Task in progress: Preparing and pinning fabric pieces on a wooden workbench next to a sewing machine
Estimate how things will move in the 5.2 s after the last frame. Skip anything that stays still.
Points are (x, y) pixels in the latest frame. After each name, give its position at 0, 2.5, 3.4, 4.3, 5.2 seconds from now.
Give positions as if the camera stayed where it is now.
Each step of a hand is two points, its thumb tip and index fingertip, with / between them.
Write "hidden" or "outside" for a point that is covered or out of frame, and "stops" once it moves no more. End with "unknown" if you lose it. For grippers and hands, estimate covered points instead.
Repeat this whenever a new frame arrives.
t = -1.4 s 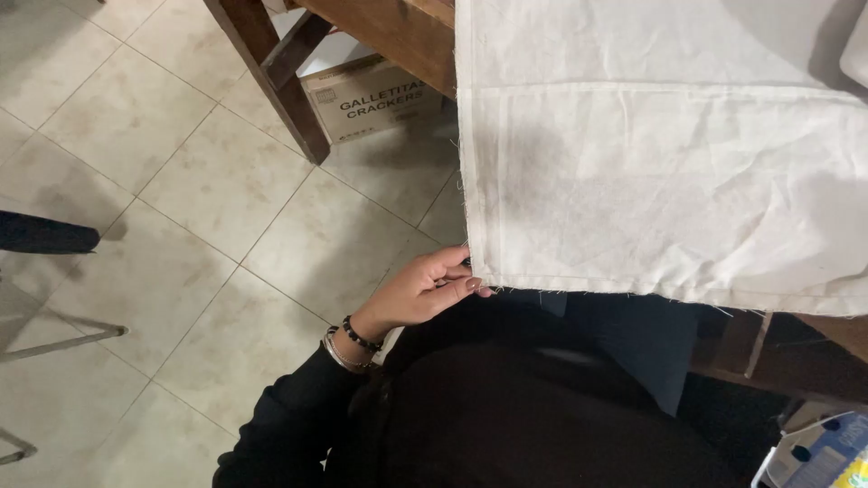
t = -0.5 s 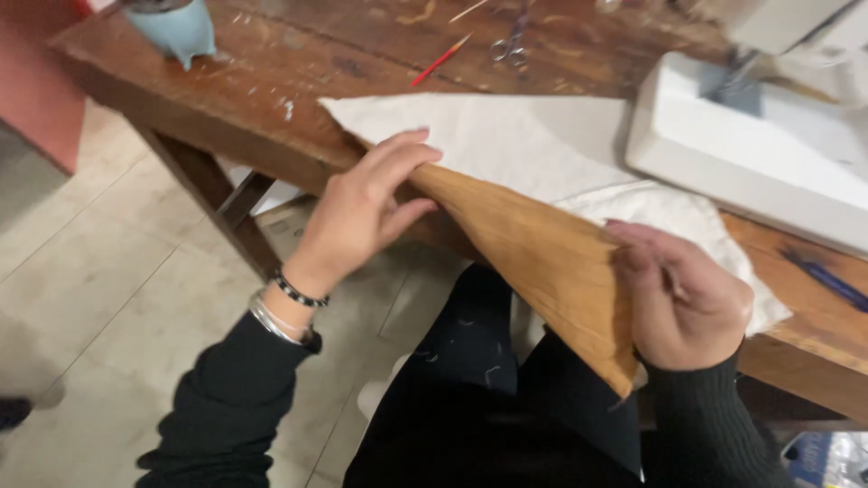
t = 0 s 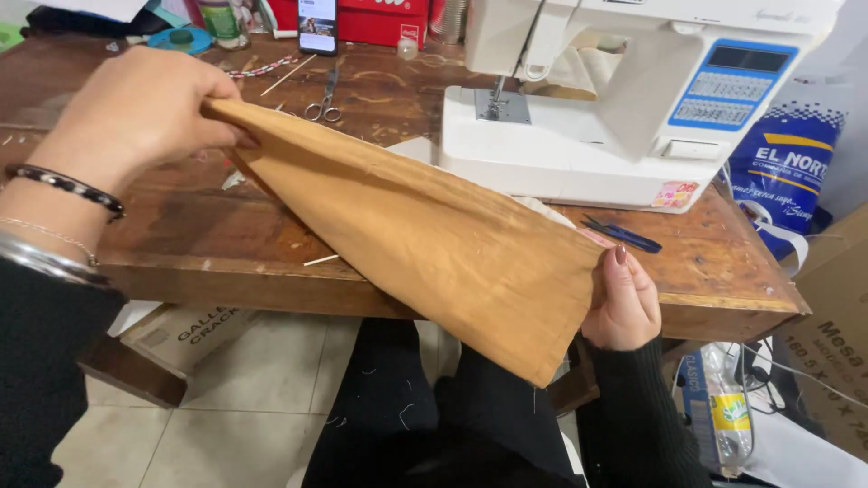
mustard and white fabric piece: (434, 244) (339, 92) (363, 161) (338, 193) (326, 228)
left hand: (251, 141)/(215, 135) outside (448, 104)/(448, 116) (416, 311)/(422, 312) (405, 343)/(413, 331)
right hand: (615, 253)/(601, 278) (420, 264)/(411, 273) (485, 266)/(469, 272) (462, 328)/(448, 334) (453, 334)/(451, 336)

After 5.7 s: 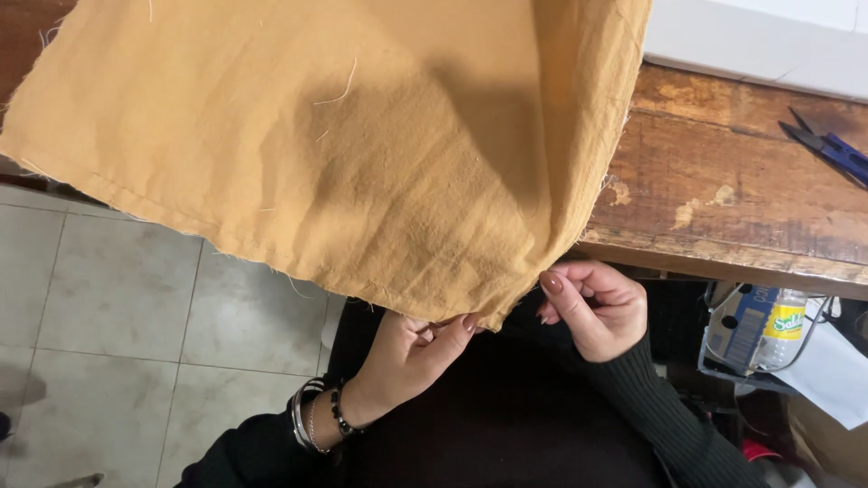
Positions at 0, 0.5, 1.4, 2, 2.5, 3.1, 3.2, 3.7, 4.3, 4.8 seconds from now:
mustard and white fabric piece: (359, 108) (361, 118) (270, 119) (199, 105) (215, 111) (252, 108) (251, 113) (288, 132) (265, 155) (288, 146)
left hand: (478, 323)/(492, 305) (478, 323)/(450, 334) (241, 258)/(223, 193) (69, 206)/(160, 223) (88, 223)/(143, 197) (187, 272)/(223, 252) (205, 280)/(239, 258) (412, 349)/(416, 350) (379, 334)/(359, 317) (394, 334)/(376, 327)
right hand: (552, 277)/(548, 274) (819, 207)/(813, 161) (477, 50)/(481, 41) (432, 25)/outside outside outside (422, 4)/outside (371, 104)/(356, 81) (824, 127)/(847, 111) (818, 120)/(841, 109)

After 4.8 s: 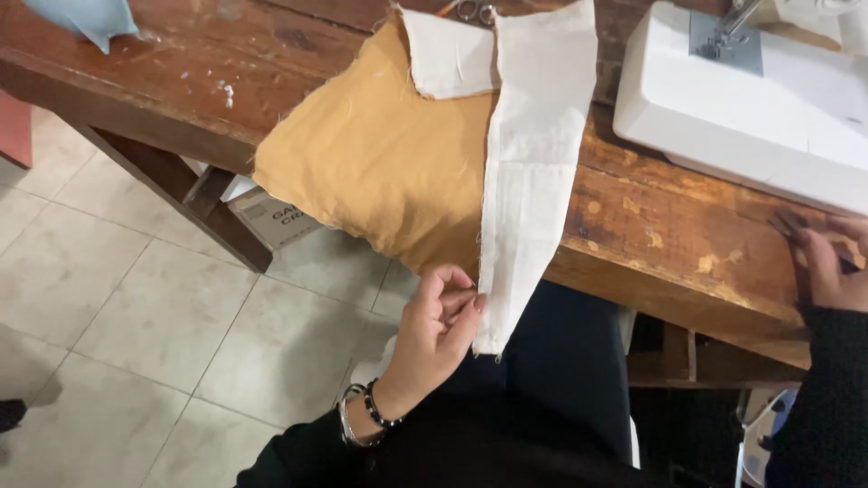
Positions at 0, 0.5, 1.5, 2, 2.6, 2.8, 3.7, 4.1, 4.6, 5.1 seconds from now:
mustard and white fabric piece: (448, 156) (434, 155) (459, 174) (477, 181) (471, 177) (469, 178) stops
blue thread snips: (814, 244) (802, 241) hidden hidden hidden (692, 383) (550, 304) (550, 302) (550, 306) (551, 313)
left hand: (481, 302)/(469, 294) (497, 327)/(475, 277) (520, 345)/(521, 311) (530, 353)/(531, 317) (522, 334)/(510, 298) (515, 302)/(512, 279) (505, 292)/(512, 294) (505, 294)/(512, 295) (504, 297)/(510, 294) (505, 307)/(507, 301)
right hand: (809, 230)/(826, 224) (797, 240)/(793, 230) unknown

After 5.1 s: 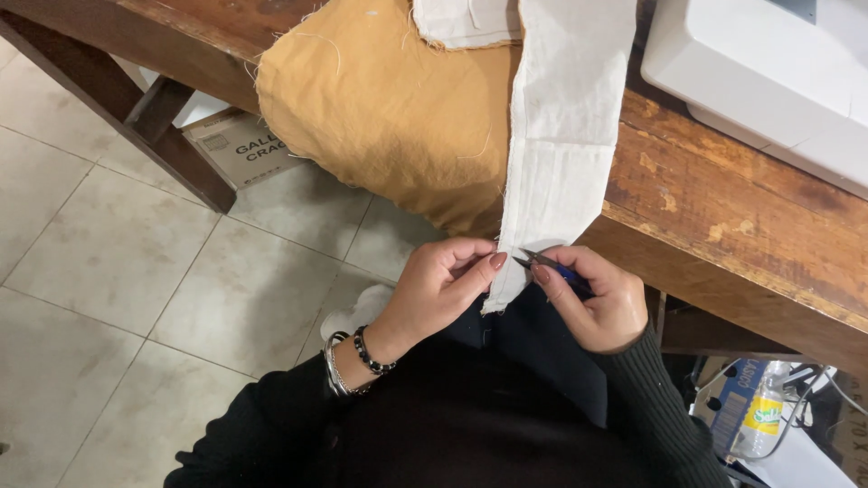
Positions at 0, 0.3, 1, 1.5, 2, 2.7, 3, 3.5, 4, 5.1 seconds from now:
mustard and white fabric piece: (468, 111) (465, 114) (458, 123) (457, 120) (468, 110) (472, 111) (471, 115) (472, 109) (450, 121) (480, 137)
blue thread snips: (559, 271) (558, 275) (550, 294) (545, 310) (565, 327) (576, 336) (576, 337) (569, 336) (573, 240) (521, 220)
left hand: (501, 263)/(502, 255) (500, 262)/(502, 254) (499, 290)/(501, 263) (503, 306)/(499, 268) (497, 326)/(493, 276) (492, 340)/(492, 274) (487, 341)/(491, 271) (422, 263)/(448, 181) (398, 259)/(453, 183) (597, 302)/(587, 281)
right hand: (539, 267)/(539, 263) (539, 272)/(538, 266) (533, 292)/(534, 287) (526, 310)/(525, 304) (547, 328)/(542, 317) (559, 337)/(556, 323) (557, 339)/(554, 326) (558, 340)/(551, 326) (527, 257)/(515, 210) (527, 203)/(522, 212)

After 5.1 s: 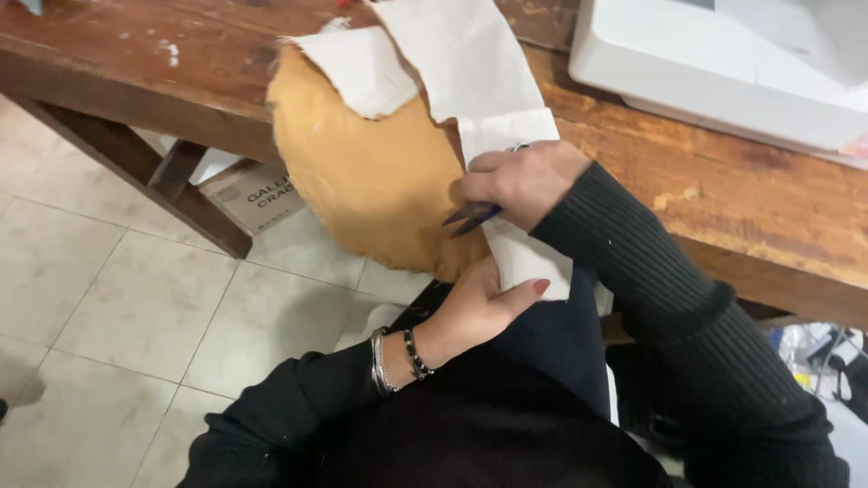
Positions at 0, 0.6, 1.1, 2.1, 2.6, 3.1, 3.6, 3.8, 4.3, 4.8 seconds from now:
mustard and white fabric piece: (427, 149) (448, 174) (446, 184) (442, 182) (442, 183) (439, 180) stops
blue thread snips: (475, 214) (595, 301) (561, 303) stops
left hand: (547, 275)/(545, 262) (517, 306)/(507, 276) (505, 306)/(517, 281) (503, 310)/(511, 278) (504, 313)/(513, 280) stops
right hand: (477, 199)/(474, 208) (586, 305)/(582, 296) (552, 310)/(557, 295) stops

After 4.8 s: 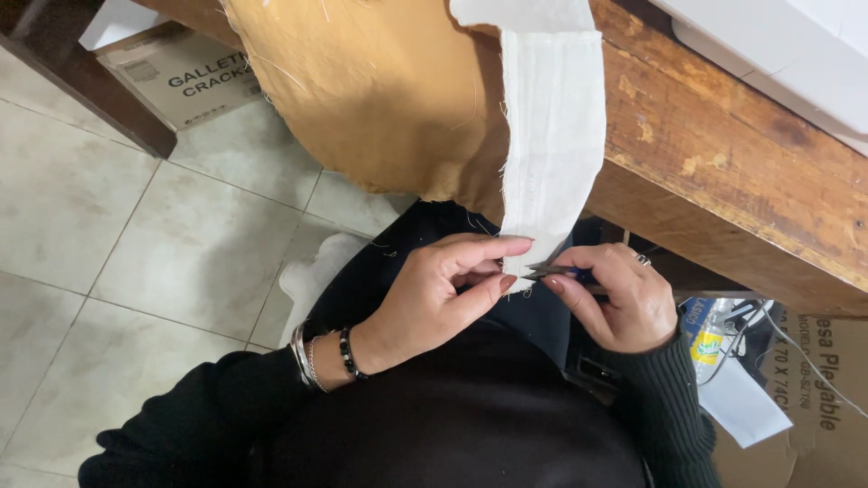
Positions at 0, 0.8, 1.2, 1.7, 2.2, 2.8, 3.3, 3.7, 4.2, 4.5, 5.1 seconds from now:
mustard and white fabric piece: (441, 89) (444, 101) (467, 137) (444, 88) stops
blue thread snips: (563, 272) (566, 275) (578, 274) (586, 276) (571, 277) stops
right hand: (550, 278)/(556, 265) (549, 281)/(556, 264) (561, 276)/(569, 262) (558, 294)/(582, 254) (551, 285)/(566, 259) (548, 284)/(559, 259) (546, 284)/(556, 257) (547, 284)/(555, 260) (546, 283)/(555, 276) (550, 282)/(560, 271) (550, 283)/(560, 271)

